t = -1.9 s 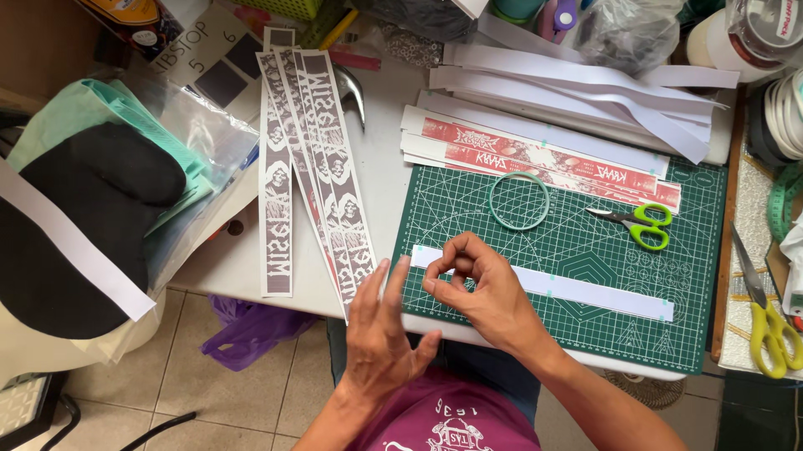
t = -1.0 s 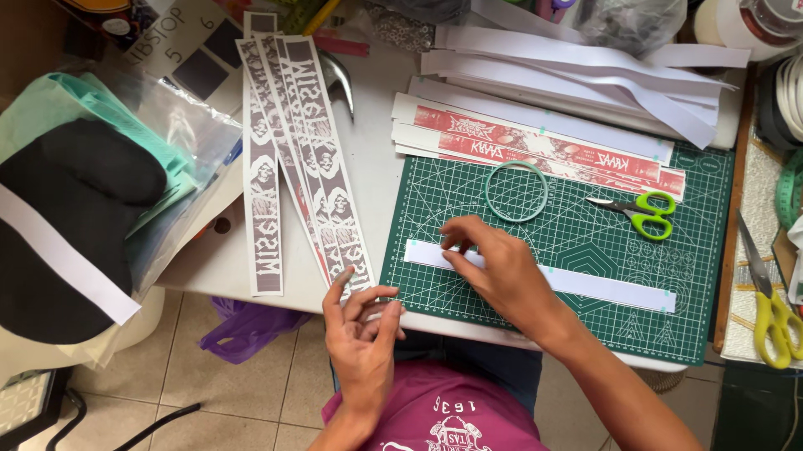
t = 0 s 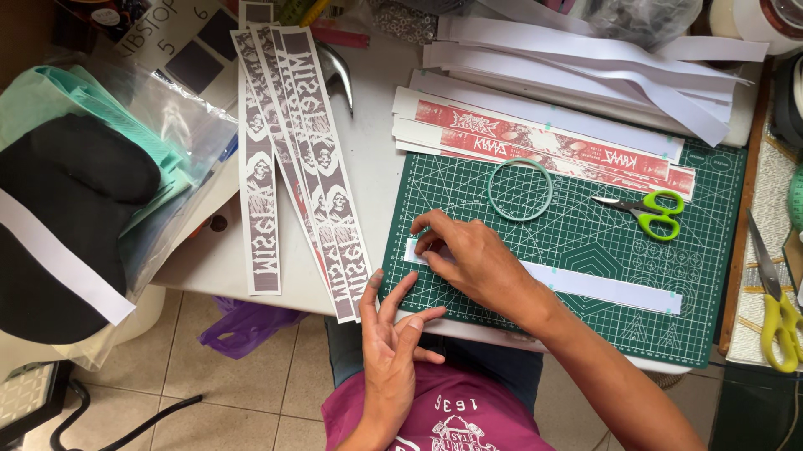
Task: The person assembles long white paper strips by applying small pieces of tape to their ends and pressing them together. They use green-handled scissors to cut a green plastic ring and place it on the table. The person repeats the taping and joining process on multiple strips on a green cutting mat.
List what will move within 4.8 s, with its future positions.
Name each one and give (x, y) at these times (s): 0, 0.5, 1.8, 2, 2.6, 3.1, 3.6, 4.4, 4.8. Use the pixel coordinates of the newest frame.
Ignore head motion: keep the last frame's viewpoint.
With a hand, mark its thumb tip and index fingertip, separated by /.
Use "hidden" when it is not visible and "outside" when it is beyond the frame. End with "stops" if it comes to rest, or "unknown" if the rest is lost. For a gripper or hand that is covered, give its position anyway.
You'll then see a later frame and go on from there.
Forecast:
left hand: (416, 313)/(378, 270) (413, 316)/(378, 272) (368, 318)/(333, 279) (360, 318)/(327, 280) (354, 317)/(316, 279) (343, 312)/(305, 270) (374, 268)/(353, 232) (401, 274)/(388, 238) (498, 305)/(511, 275)
right hand: (425, 253)/(416, 229) (416, 252)/(414, 227) (421, 266)/(416, 259) (418, 268)/(415, 265) (410, 262)/(411, 267) (397, 265)/(404, 258) (533, 275)/(531, 262) (597, 328)/(593, 312) (689, 317)/(696, 295)

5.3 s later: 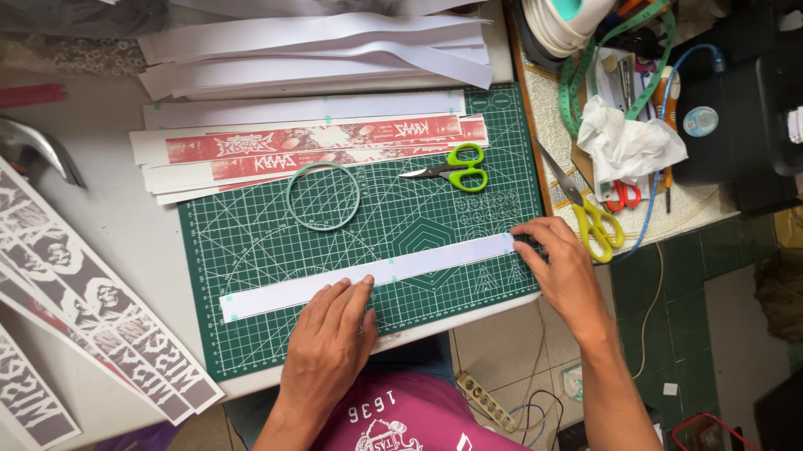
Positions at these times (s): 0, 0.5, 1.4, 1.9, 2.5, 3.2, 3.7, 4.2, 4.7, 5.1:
long white strip with green tape tabs: (376, 272) (377, 271) (378, 271) (377, 271) (380, 270) (392, 282) (424, 271) (371, 262) (362, 266) (360, 266)
left hand: (369, 313)/(365, 277) (372, 312)/(369, 276) (376, 314)/(373, 276) (376, 314)/(373, 276) (375, 314)/(372, 276) (359, 297)/(338, 244) (285, 289)/(269, 222) (254, 294)/(292, 263) (385, 317)/(396, 288) (479, 297)/(492, 264)
right hand: (517, 246)/(516, 230) (515, 234)/(520, 228) (514, 240)/(519, 231) (516, 240)/(520, 234) (522, 245)/(524, 225) (548, 285)/(550, 272) (550, 255)/(549, 241) (486, 249)/(483, 237) (521, 248)/(515, 228) (507, 249)/(492, 225)

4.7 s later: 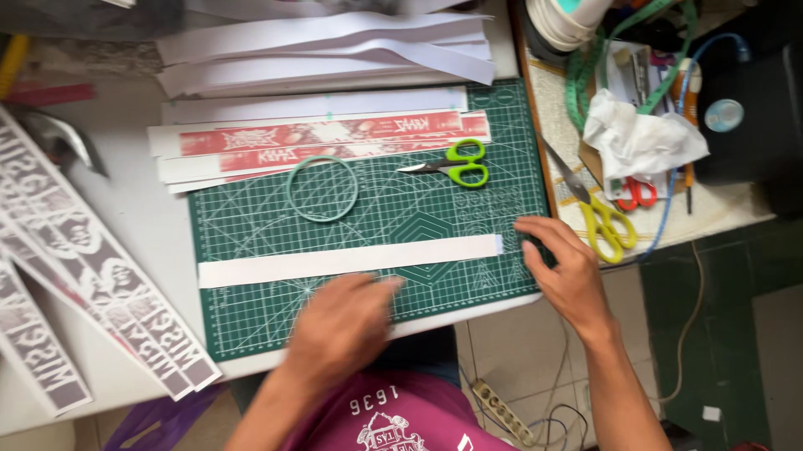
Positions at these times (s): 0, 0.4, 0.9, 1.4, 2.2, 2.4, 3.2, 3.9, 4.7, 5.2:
left hand: (380, 310)/(388, 281) (479, 296)/(493, 262) (476, 300)/(486, 264) (474, 298)/(486, 261) (475, 306)/(485, 262) (475, 305)/(485, 261) (474, 301)/(487, 260) (476, 306)/(486, 265) (402, 308)/(400, 283) (374, 308)/(368, 279)
right hand: (526, 247)/(519, 226) (512, 248)/(495, 222) (509, 247)/(495, 233) (514, 248)/(498, 234) (528, 286)/(502, 257) (518, 286)/(501, 264) (498, 260)/(501, 249) (506, 279)/(499, 254) (492, 247)/(493, 229) (400, 259)/(380, 235)

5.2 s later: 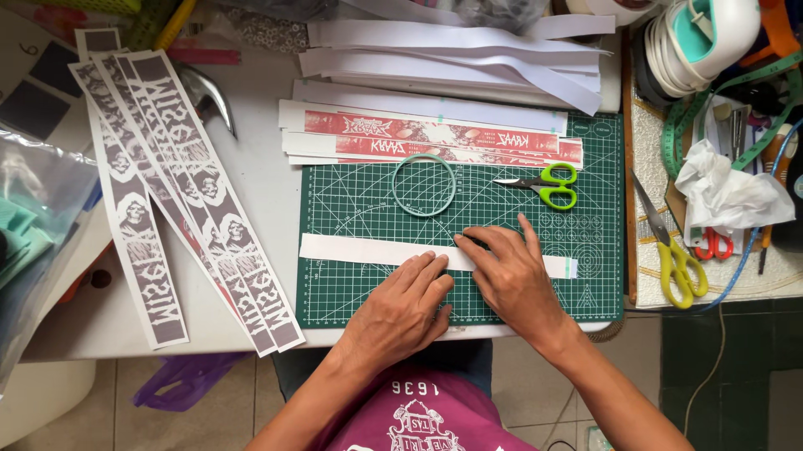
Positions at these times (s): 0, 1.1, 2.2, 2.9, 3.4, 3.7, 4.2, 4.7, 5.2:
long white strip with green tape tabs: (439, 257) (439, 257) (439, 257) (439, 257) (444, 255) (446, 252) (459, 256) (453, 257) (449, 258)
left hand: (445, 308)/(446, 279) (439, 302)/(444, 277) (435, 306)/(443, 276) (435, 308)/(443, 277) (438, 299)/(445, 270) (405, 286)/(395, 261) (400, 296)/(376, 272) (375, 298)/(339, 267) (376, 300)/(340, 267)
right hand: (472, 266)/(459, 240) (474, 271)/(457, 252) (458, 278)/(461, 273) (457, 274)/(458, 264) (469, 281)/(461, 255) (467, 292)/(459, 265) (498, 279)/(499, 251) (354, 250)/(333, 226) (350, 251)/(330, 231)

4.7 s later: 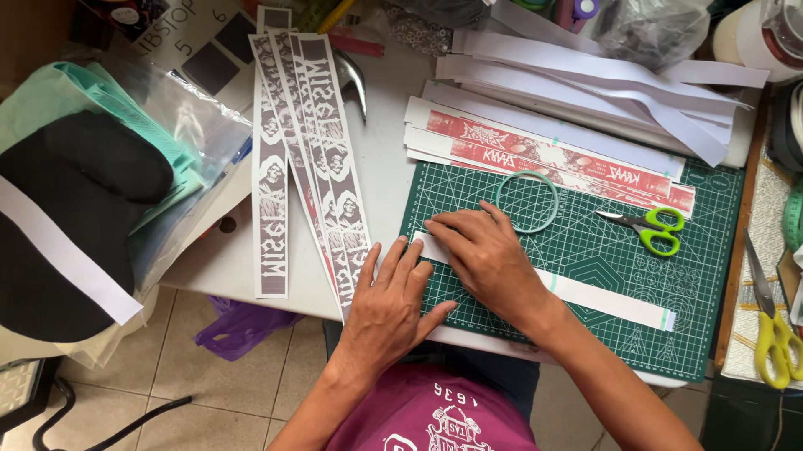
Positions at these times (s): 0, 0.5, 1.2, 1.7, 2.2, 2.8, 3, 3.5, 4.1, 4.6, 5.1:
left hand: (453, 302)/(425, 265) (453, 304)/(426, 265) (420, 297)/(393, 269) (394, 234)/(383, 217) (412, 241)/(407, 211) (412, 242)/(405, 211) (410, 241)/(405, 211) (409, 243)/(404, 212) (411, 247)/(405, 216) (403, 252)/(393, 220) (426, 268)/(413, 243)
right hand: (442, 252)/(429, 225) (439, 252)/(425, 229) (438, 264)/(416, 232) (459, 259)/(434, 223) (434, 288)/(417, 259) (422, 258)/(424, 251) (422, 257)/(423, 248) (422, 252)/(430, 245) (437, 271)/(424, 247) (437, 297)/(433, 263) (622, 352)/(651, 323)

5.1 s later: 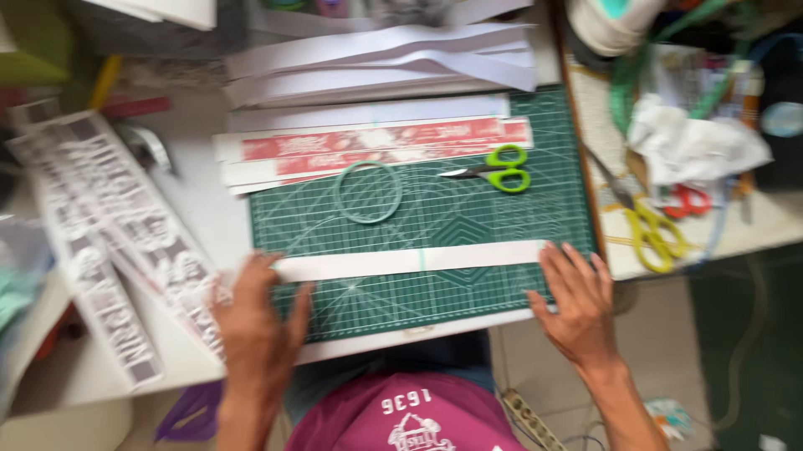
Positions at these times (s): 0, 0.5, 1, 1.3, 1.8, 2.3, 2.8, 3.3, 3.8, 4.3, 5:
long white strip with green tape tabs: (412, 261) (411, 277) (429, 304) (453, 295) (521, 264) (418, 177) (371, 106) stops
left hand: (306, 287)/(277, 271) (408, 351)/(374, 315) (423, 323)/(416, 309) (421, 315)/(422, 307) (396, 295)/(388, 287) (274, 207)/(246, 183) (248, 83)/(211, 68) (237, 94)/(200, 84) (361, 222)/(340, 205) (374, 245)/(359, 204) (370, 243)/(358, 204)
right hand: (531, 288)/(544, 252) (521, 321)/(525, 284) (569, 336)/(573, 321) (595, 285)/(605, 253) (666, 248)/(713, 185) (551, 150)/(571, 96) (488, 88)/(522, 33) (506, 113)/(518, 80) (495, 170)/(498, 156) (463, 144)/(455, 117) (470, 132)/(469, 130)

